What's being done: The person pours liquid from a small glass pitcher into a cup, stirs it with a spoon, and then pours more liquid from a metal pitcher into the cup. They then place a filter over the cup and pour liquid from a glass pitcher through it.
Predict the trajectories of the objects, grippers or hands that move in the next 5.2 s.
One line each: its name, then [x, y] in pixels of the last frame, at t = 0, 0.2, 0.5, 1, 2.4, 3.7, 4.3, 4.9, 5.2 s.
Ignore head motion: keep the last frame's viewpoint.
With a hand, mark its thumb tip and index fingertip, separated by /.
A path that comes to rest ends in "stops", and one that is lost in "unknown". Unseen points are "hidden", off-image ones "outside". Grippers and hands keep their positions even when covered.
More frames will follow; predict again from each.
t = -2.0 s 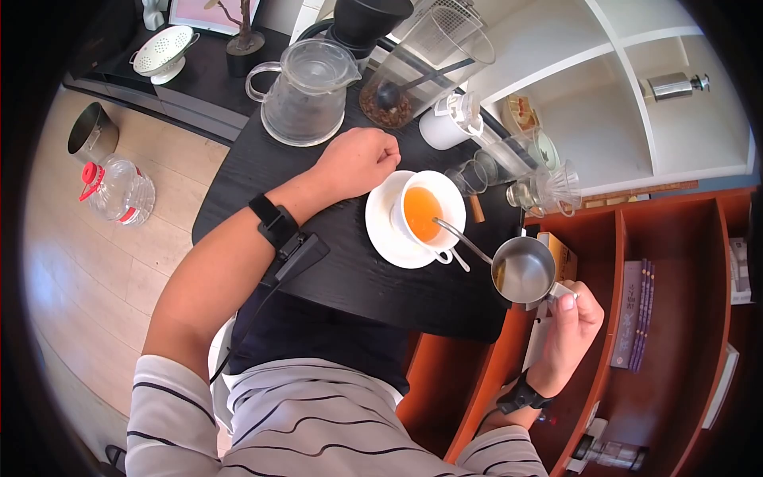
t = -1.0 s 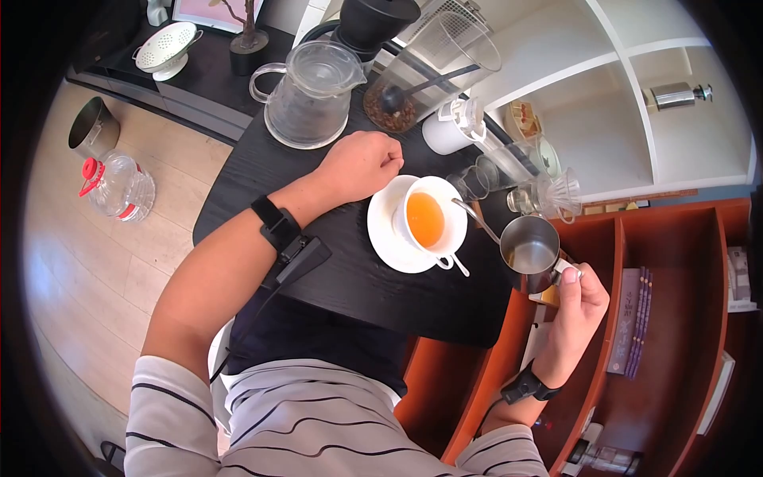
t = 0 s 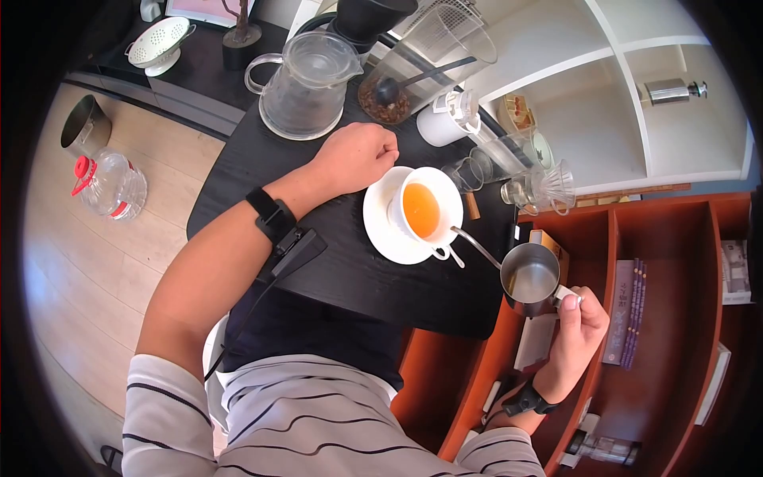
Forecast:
steel gooseneck pitcher: [529, 278] [528, 280] [525, 283] [522, 281] [508, 230] [525, 269] [501, 246] [498, 232] [500, 231]
right hand: [564, 293]/[562, 313] [562, 297]/[561, 314] [561, 300]/[559, 317] [558, 300]/[558, 317] [554, 247]/[554, 276] [560, 291]/[542, 314] [522, 269]/[508, 286] [518, 256]/[497, 263] [516, 256]/[497, 254]

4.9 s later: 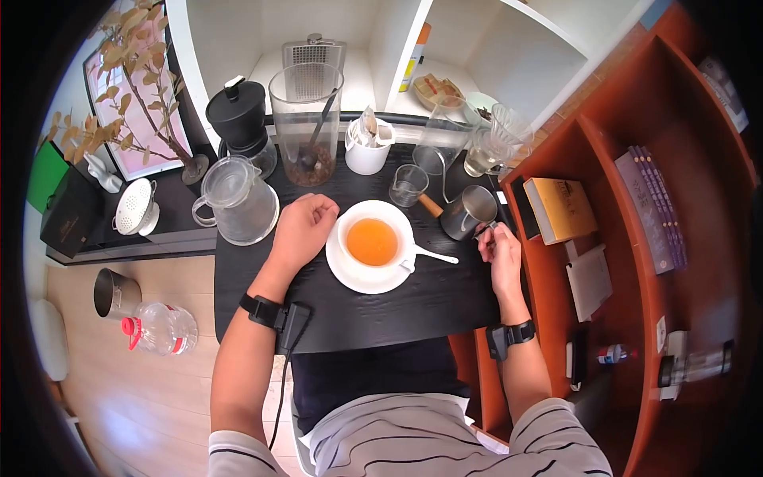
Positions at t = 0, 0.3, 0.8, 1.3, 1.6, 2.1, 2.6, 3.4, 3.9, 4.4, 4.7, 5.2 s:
right hand: [500, 223]/[485, 241] [498, 224]/[480, 232] [495, 227]/[483, 231] [487, 229]/[484, 227] [485, 228]/[484, 227] stops

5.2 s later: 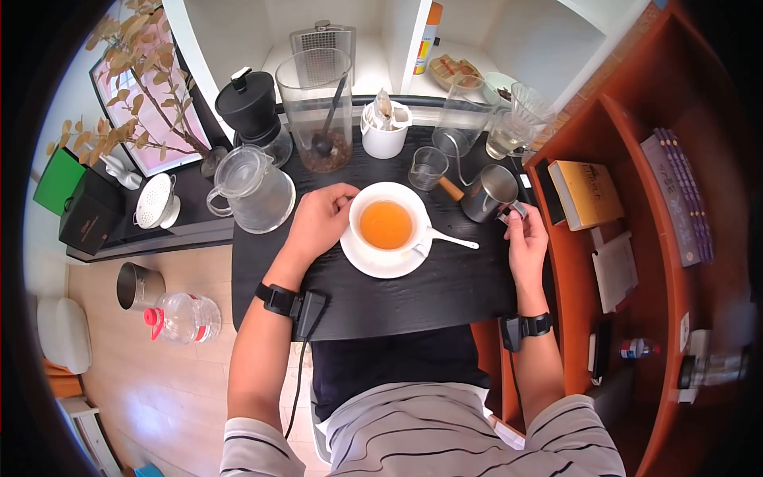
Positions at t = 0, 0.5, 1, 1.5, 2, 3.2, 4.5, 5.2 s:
right hand: [511, 211]/[508, 206] [511, 212]/[509, 205] [522, 230]/[534, 222] [458, 248]/[463, 231] [462, 244]/[466, 230] [463, 245]/[467, 233] [473, 240]/[475, 232] [594, 155]/[585, 155]

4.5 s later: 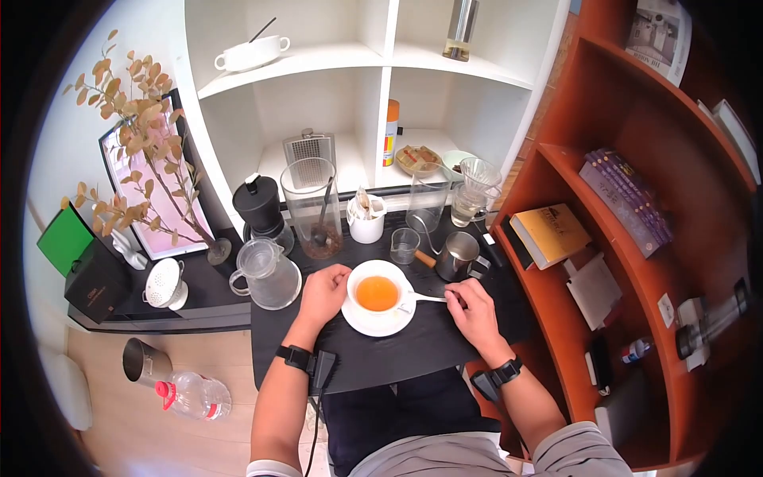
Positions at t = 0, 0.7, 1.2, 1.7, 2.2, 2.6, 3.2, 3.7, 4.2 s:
right hand: [448, 294]/[448, 287] [532, 199]/[526, 202] [510, 203]/[507, 204] [507, 190]/[506, 189] [514, 188]/[507, 193] [497, 187]/[502, 188] [495, 187]/[494, 193] [495, 186]/[487, 197] [503, 184]/[492, 199]

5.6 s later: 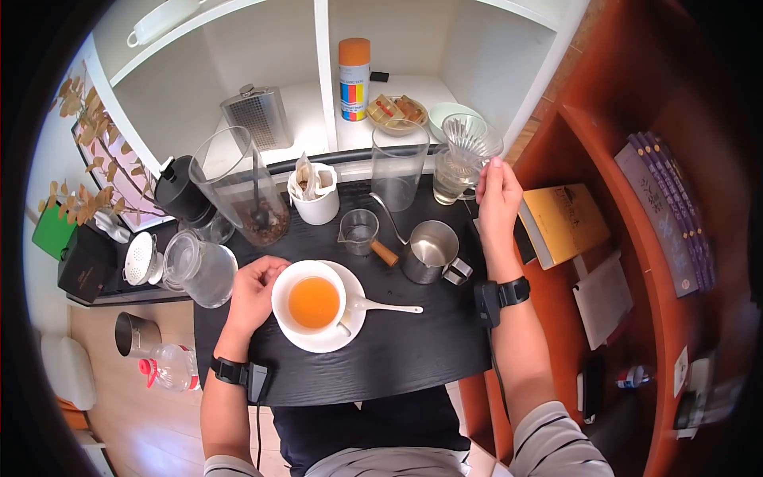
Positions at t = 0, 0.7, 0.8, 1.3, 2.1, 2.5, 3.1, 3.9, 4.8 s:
clear ribbed cone dripper: [470, 142] [493, 139] [507, 133] [301, 257] [294, 284] stops
small glass mug with handle: [452, 179] [452, 179] [452, 179] [452, 179] [452, 179] [452, 179] [452, 179] [452, 176] [484, 189]
right hand: [494, 158]/[479, 177] [521, 155]/[502, 172] [536, 157]/[513, 174] [354, 271]/[345, 301] [334, 305]/[329, 326] [343, 310]/[335, 310] [485, 193]/[492, 190] [472, 183]/[465, 195] [515, 196]/[505, 215]

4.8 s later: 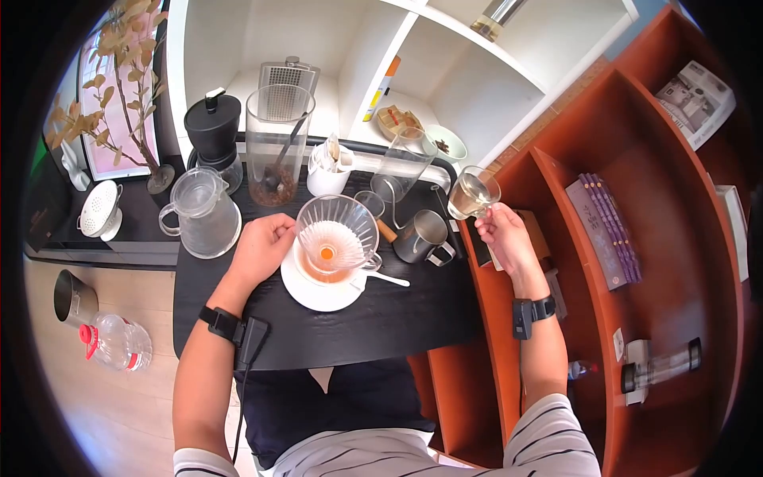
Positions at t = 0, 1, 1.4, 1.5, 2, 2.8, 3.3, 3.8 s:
small glass mug with handle: [473, 193] [469, 216] [465, 215] [467, 214] [469, 208] [464, 202] [471, 196] [473, 196]
right hand: [495, 202]/[486, 214] [490, 226]/[484, 243] [486, 226]/[483, 243] [487, 226]/[483, 240] [490, 222]/[487, 233] [487, 216]/[489, 223] [496, 212]/[498, 213] [494, 215]/[498, 214]

